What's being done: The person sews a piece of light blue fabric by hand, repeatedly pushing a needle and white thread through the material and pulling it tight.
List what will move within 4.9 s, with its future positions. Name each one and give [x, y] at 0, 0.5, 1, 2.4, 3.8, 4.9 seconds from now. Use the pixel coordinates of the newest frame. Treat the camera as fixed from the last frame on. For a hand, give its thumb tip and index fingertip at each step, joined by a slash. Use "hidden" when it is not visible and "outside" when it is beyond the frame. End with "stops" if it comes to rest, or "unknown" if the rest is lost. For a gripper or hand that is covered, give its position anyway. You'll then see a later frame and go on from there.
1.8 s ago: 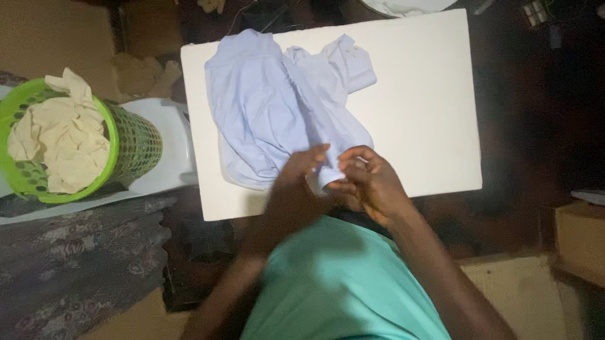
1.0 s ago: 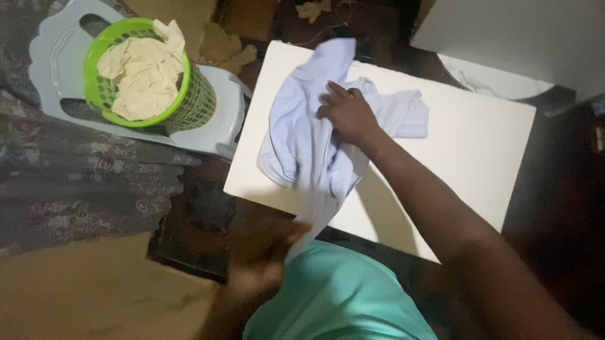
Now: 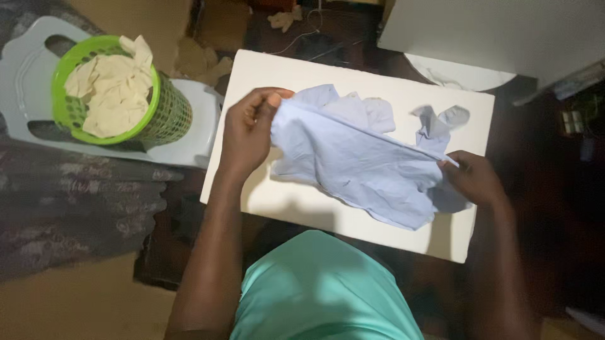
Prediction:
light blue shirt: [359, 159] [390, 170] [371, 140] [357, 145] [361, 139] [359, 137]
left hand: [278, 100]/[288, 100] [332, 135]/[330, 118] [325, 132]/[330, 133] [313, 129]/[316, 125] [312, 133]/[313, 131] [316, 142]/[319, 136]
right hand: [436, 164]/[440, 162] [344, 147]/[347, 146] [343, 139]/[341, 141] [351, 140]/[346, 141] [348, 142]/[344, 143] [355, 134]/[351, 134]

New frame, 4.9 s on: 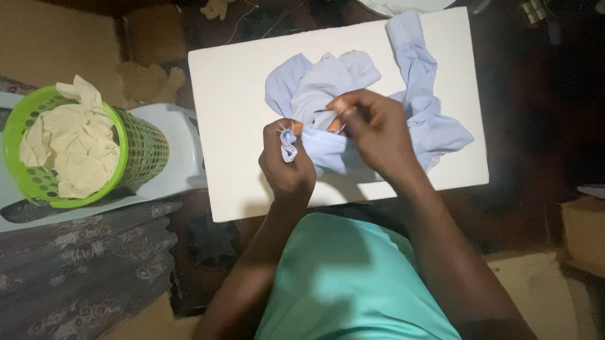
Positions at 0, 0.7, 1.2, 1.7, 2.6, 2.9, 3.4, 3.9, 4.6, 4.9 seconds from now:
light blue shirt: [336, 113] [339, 105] [340, 113] [338, 110] [339, 114] [340, 116] [343, 116] [345, 116] [346, 118] [351, 119]
white thread: hidden hidden hidden hidden [340, 130] [344, 127] [355, 123] [361, 122] [371, 110] [372, 120]
left hand: [292, 132]/[293, 125] [289, 126]/[289, 125] [277, 126]/[285, 126] [338, 142]/[320, 129] [330, 144]/[332, 136] [334, 145]/[334, 134] [336, 146]/[337, 141] [338, 149]/[340, 142] [338, 149]/[338, 144] [325, 136]/[323, 133]
right hand: [331, 113]/[326, 113] [329, 126]/[322, 128] [337, 125]/[331, 123] [339, 124]/[335, 115] [348, 125]/[347, 118] [354, 115]/[354, 107] [372, 104]/[369, 94] [381, 109]/[376, 85] [387, 109]/[401, 44] [413, 97]/[409, 68]

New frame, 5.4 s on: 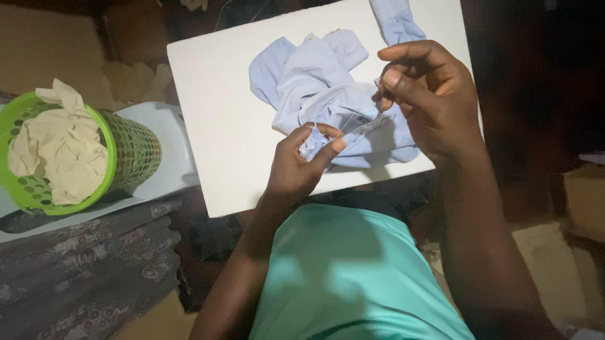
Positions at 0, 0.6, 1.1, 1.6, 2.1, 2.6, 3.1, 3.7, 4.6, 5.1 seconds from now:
light blue shirt: [336, 106] [335, 105] [333, 101] [334, 101] [327, 103] [329, 102] [320, 108] [332, 110] [333, 116] [334, 101]
white thread: [363, 123] hidden hidden hidden [330, 126] [406, 50] [385, 82] hidden hidden hidden
left hand: [337, 144]/[335, 139] [332, 140]/[328, 138] [320, 152]/[333, 131] [316, 157]/[329, 134] [315, 130]/[315, 129] [317, 133]/[318, 134] [319, 134]/[317, 136] [319, 134]/[319, 135] [317, 133]/[316, 133] [302, 128]/[304, 124]
right hand: [385, 79]/[383, 59] [357, 160]/[373, 158] [346, 144]/[346, 132] [342, 142]/[362, 140] [363, 98]/[342, 108] [424, 48]/[426, 94] [412, 47]/[403, 89] [354, 53]/[352, 63] [387, 20]/[323, 38] [333, 60]/[328, 57]

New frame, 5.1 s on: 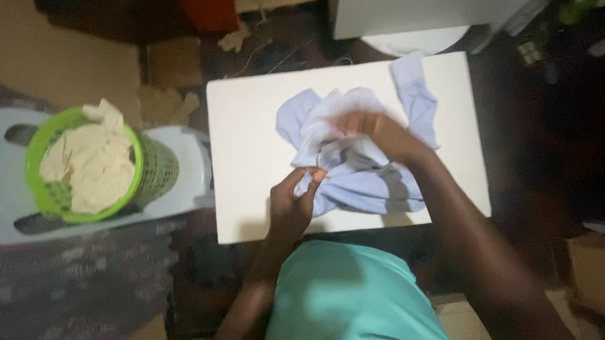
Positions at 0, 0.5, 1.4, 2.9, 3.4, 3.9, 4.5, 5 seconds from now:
left hand: [320, 176]/[321, 173] [312, 160]/[316, 161] [310, 161]/[321, 170] [343, 184]/[335, 179] [340, 180]/[338, 178] [335, 182]/[335, 177] [334, 181]/[335, 174] [326, 180]/[329, 175]
right hand: [351, 122]/[346, 118] [359, 174]/[356, 172] [339, 188]/[338, 179] [355, 170]/[352, 168] [355, 177]/[355, 173] [350, 185]/[351, 178] [350, 185]/[350, 185] [364, 186]/[363, 187]

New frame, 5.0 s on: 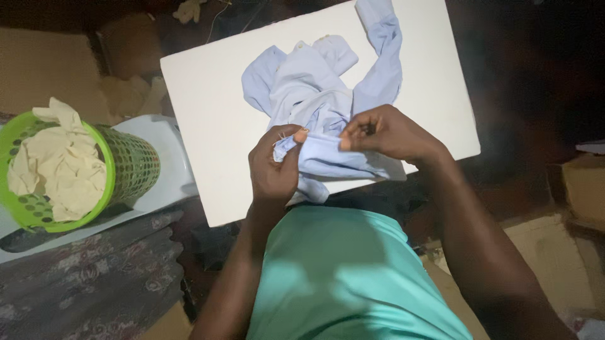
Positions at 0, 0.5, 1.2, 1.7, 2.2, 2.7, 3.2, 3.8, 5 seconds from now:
light blue shirt: [320, 115] [318, 119] [318, 121] [308, 120] [307, 118] [309, 110] stops
left hand: [300, 137]/[303, 132] [286, 133]/[288, 130] [268, 128]/[268, 124] [250, 117]/[262, 115] [294, 135]/[292, 136] [307, 140]/[304, 136] [294, 132]/[295, 131] [299, 136]/[298, 119] [299, 130]/[295, 122]
right hand: [346, 139]/[346, 140] [356, 147]/[354, 142] [354, 124]/[350, 128] [328, 127]/[326, 132] [335, 127]/[334, 128] [317, 160]/[314, 148] [323, 146]/[322, 143] [315, 139]/[318, 135] [322, 141]/[320, 138]

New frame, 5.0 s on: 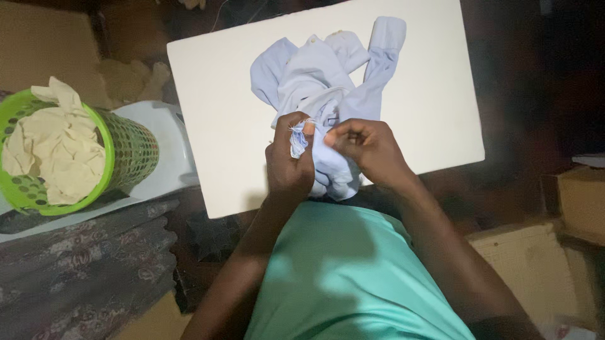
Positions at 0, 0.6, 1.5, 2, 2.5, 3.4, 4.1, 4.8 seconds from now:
light blue shirt: [321, 106] [324, 104] [318, 107] [323, 117] [320, 127] [303, 121] [307, 118] [305, 112]
left hand: [310, 127]/[306, 118] [308, 128]/[304, 119] [287, 117]/[284, 118] [309, 116]/[299, 110] [223, 84]/[227, 89] [289, 113]/[286, 112] [304, 121]/[295, 117] [288, 110]/[281, 110]
right hand: [332, 139]/[330, 136] [327, 143]/[330, 147] [328, 138]/[326, 140] [339, 119]/[339, 110] [417, 124]/[409, 126] [313, 112]/[309, 114] [312, 110]/[310, 111] [315, 118]/[316, 119]

